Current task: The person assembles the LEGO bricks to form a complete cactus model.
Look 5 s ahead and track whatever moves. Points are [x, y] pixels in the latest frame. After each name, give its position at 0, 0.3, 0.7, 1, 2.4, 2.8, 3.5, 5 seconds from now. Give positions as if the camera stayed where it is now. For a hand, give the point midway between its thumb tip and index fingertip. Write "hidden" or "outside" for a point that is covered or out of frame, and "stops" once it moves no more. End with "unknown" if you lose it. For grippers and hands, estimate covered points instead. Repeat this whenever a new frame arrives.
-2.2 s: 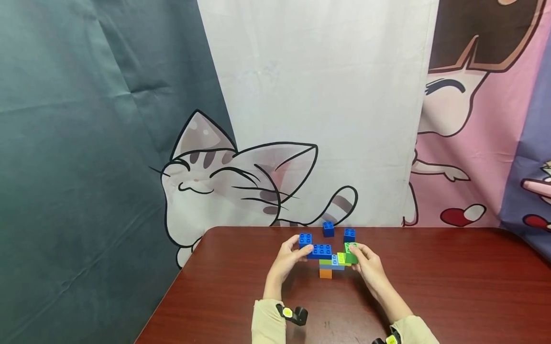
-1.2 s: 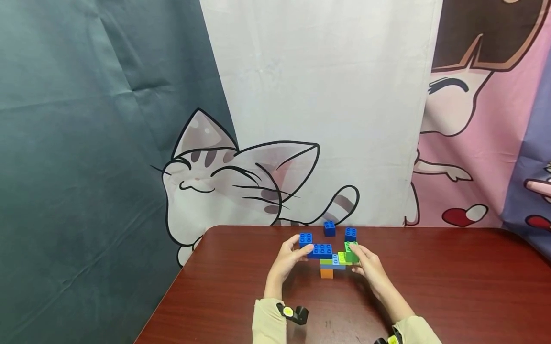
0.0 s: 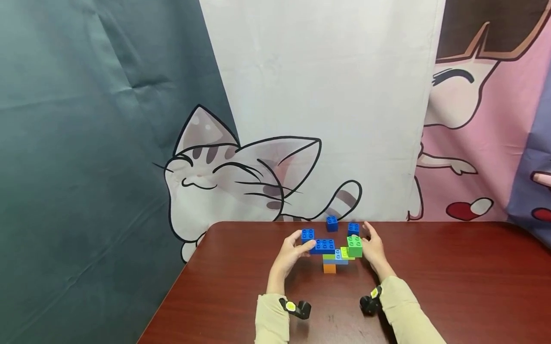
blue square LEGO brick: [353, 229] [354, 228] [357, 229] [364, 230] [367, 230] [359, 222] [334, 236] [334, 239]
right hand: [362, 231] [357, 228] [360, 229] [366, 229] [371, 226] [363, 219] [332, 231] [331, 236]

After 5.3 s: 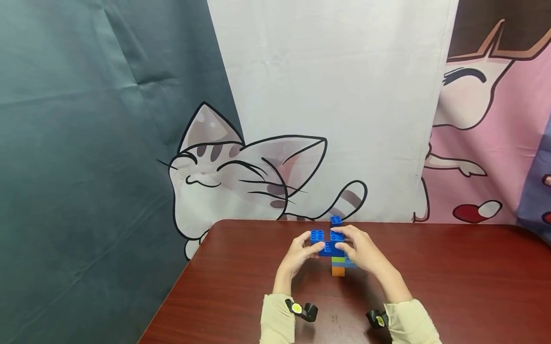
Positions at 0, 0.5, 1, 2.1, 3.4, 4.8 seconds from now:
right hand: [334, 238] [335, 239] [336, 241] [334, 237] [369, 226] [341, 218]

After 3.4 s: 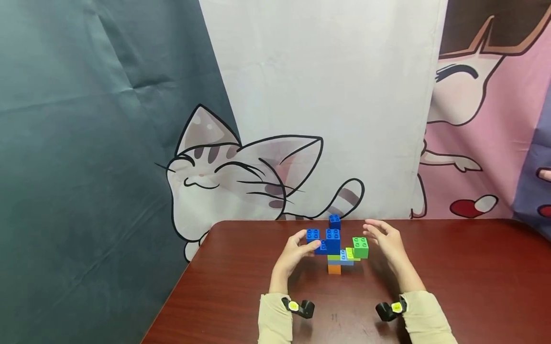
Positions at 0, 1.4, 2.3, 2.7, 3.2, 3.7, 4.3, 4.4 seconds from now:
blue square LEGO brick: [334, 222] [334, 222] [333, 223] [340, 222] [355, 219] [355, 218] [348, 221] [347, 221]
right hand: [366, 223] [339, 217] [338, 223] [344, 221] [359, 216] [362, 215] [355, 218] [354, 218]

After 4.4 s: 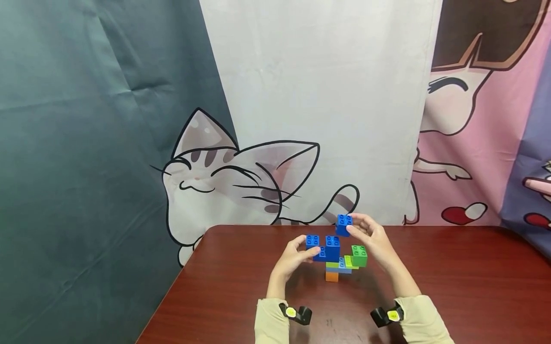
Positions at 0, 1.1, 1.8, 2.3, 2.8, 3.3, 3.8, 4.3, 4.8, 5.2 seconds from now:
blue square LEGO brick: [343, 226] [335, 232] stops
right hand: [349, 223] [337, 227] stops

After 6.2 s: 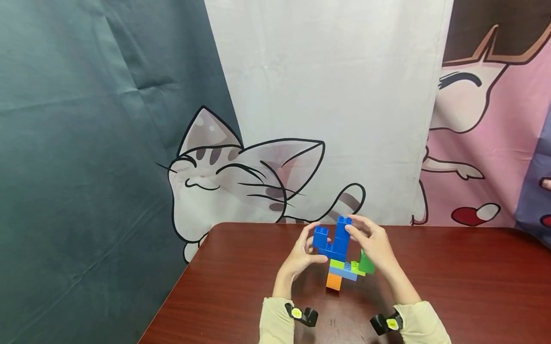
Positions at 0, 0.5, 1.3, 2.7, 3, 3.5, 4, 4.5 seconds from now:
multicolored LEGO cactus model: [337, 264] [340, 265] [341, 265] [337, 251] [338, 250] [338, 249] [337, 251] [337, 255]
green square LEGO brick: [367, 263] [370, 266] [372, 266] [363, 243] [364, 244] [365, 246] [364, 249] [362, 253]
blue square LEGO brick: [341, 245] [344, 246] [344, 245] [333, 234] [334, 234] [337, 234] [336, 239] [336, 245]
blue square LEGO brick: [343, 227] [347, 229] [346, 229] [331, 221] [333, 224] [336, 224] [335, 230] [335, 237]
right hand: [348, 221] [353, 221] [353, 222] [356, 251] [356, 252] [358, 252] [357, 254] [357, 259]

